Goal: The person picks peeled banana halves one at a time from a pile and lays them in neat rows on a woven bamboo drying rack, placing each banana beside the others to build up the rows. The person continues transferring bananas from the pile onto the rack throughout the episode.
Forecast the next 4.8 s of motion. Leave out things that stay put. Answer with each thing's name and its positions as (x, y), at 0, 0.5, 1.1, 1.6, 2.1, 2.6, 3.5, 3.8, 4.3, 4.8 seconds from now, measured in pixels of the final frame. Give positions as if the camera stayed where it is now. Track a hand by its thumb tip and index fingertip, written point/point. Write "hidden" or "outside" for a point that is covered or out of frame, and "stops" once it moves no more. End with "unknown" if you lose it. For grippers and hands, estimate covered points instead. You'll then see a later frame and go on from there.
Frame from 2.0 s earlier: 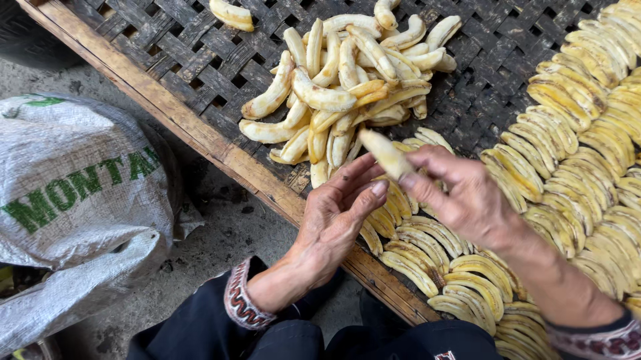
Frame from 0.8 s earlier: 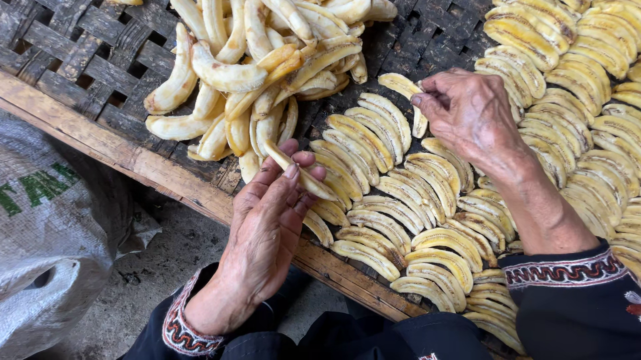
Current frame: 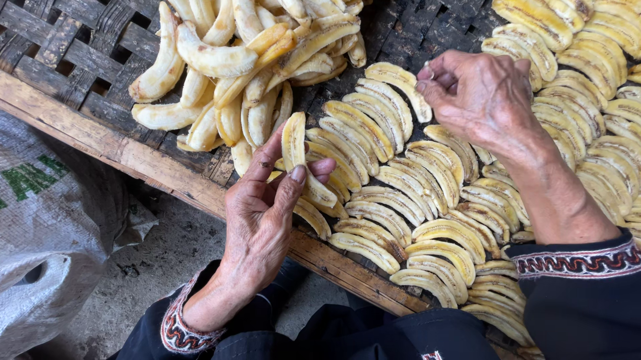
pale banana half: (296, 157) (311, 157) (429, 49) (414, 87) (409, 82) (401, 75) stops
golden yellow banana half: (268, 39) (268, 39) (268, 39) (268, 39) (262, 50) (285, 120) (437, 44) (426, 66) (421, 63) (420, 58)
golden yellow banana half: (275, 51) (275, 51) (275, 51) (275, 51) (264, 60) (287, 129) (279, 157) (279, 162) (279, 167) (276, 172)
left hand: (302, 172)/(293, 123) (313, 178)/(298, 128) (309, 170)/(258, 107) (231, 120)/(170, 66) (239, 104)/(208, 39) (291, 138)/(296, 115) (296, 171)/(287, 143) (294, 176)/(286, 148) (294, 183)/(286, 153) (292, 188)/(286, 158)
right hand: (418, 89)/(426, 86) (402, 93)/(411, 74) (459, 61)/(456, 55) (392, 85)/(393, 62) (290, 51)/(291, 33) (336, 164)/(338, 137) (450, 56)/(455, 49) (437, 65)/(438, 54) (433, 81)/(442, 45) (438, 71)/(445, 54)

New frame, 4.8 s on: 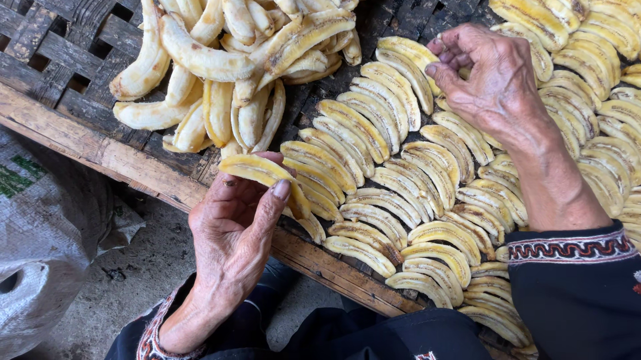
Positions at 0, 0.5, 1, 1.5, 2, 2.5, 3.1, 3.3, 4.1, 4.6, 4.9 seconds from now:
golden yellow banana half: (268, 174) (276, 165) (285, 163) (417, 48) (432, 46) stops
brown-spotted banana half: (311, 36) (311, 36) (311, 36) (311, 36) (311, 36) (311, 36) (357, 31) outside (438, 18) stops
left hand: (285, 190)/(278, 158) (290, 185)/(281, 149) (292, 176)/(283, 142) (296, 184)/(277, 135) (276, 184)/(258, 145) (244, 142)/(215, 97) (260, 138)/(241, 86) (253, 137)/(235, 89) (243, 156)/(215, 108) (202, 170)/(158, 108) (236, 195)/(206, 141)
right hand: (433, 70)/(441, 52) (409, 81)/(414, 71) (395, 92)/(397, 79) (428, 70)/(423, 69) (439, 46)/(443, 37) (355, 53)/(339, 36) (347, 61)/(345, 37) (423, 28)/(436, 9) (447, 32)/(445, 5) (309, 68)/(279, 2) (318, 83)/(285, 28)

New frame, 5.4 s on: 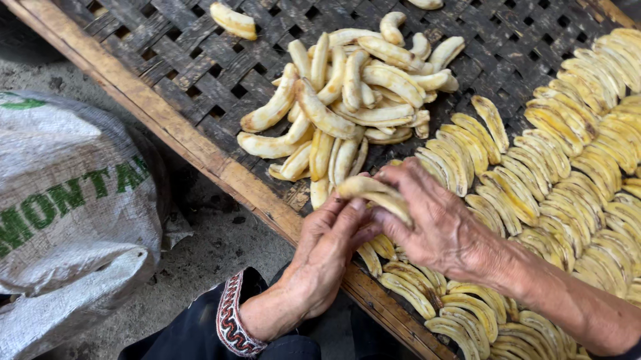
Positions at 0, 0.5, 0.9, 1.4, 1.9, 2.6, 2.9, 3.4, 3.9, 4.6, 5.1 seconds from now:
cream banana half: (379, 190) (379, 201) (452, 170) (498, 91) (488, 105) (489, 102) (493, 106) (484, 111) (500, 111) stops
tan banana half: (374, 197) (369, 205) (368, 206) (346, 202) (348, 203) (348, 201) (348, 203) (350, 200) (366, 189) (513, 96) (511, 103)
left hand: (358, 204)/(372, 182) (384, 214)/(390, 224) (373, 209)/(387, 205) (348, 209)/(353, 189) (350, 213)/(352, 192) (347, 212)/(344, 191) (345, 215)/(343, 194) (345, 214)/(340, 190) (360, 207)/(355, 180) (343, 215)/(328, 167) (315, 192)/(304, 152)
right hand: (383, 216)/(381, 176) (393, 221)/(390, 191) (453, 168)/(453, 155) (521, 93)/(528, 85) (501, 118)/(503, 104) (485, 118)/(494, 97) (471, 134)/(493, 102) (498, 109)/(498, 102) (434, 151)/(426, 138) (519, 103)/(524, 97) (405, 134)/(409, 126)

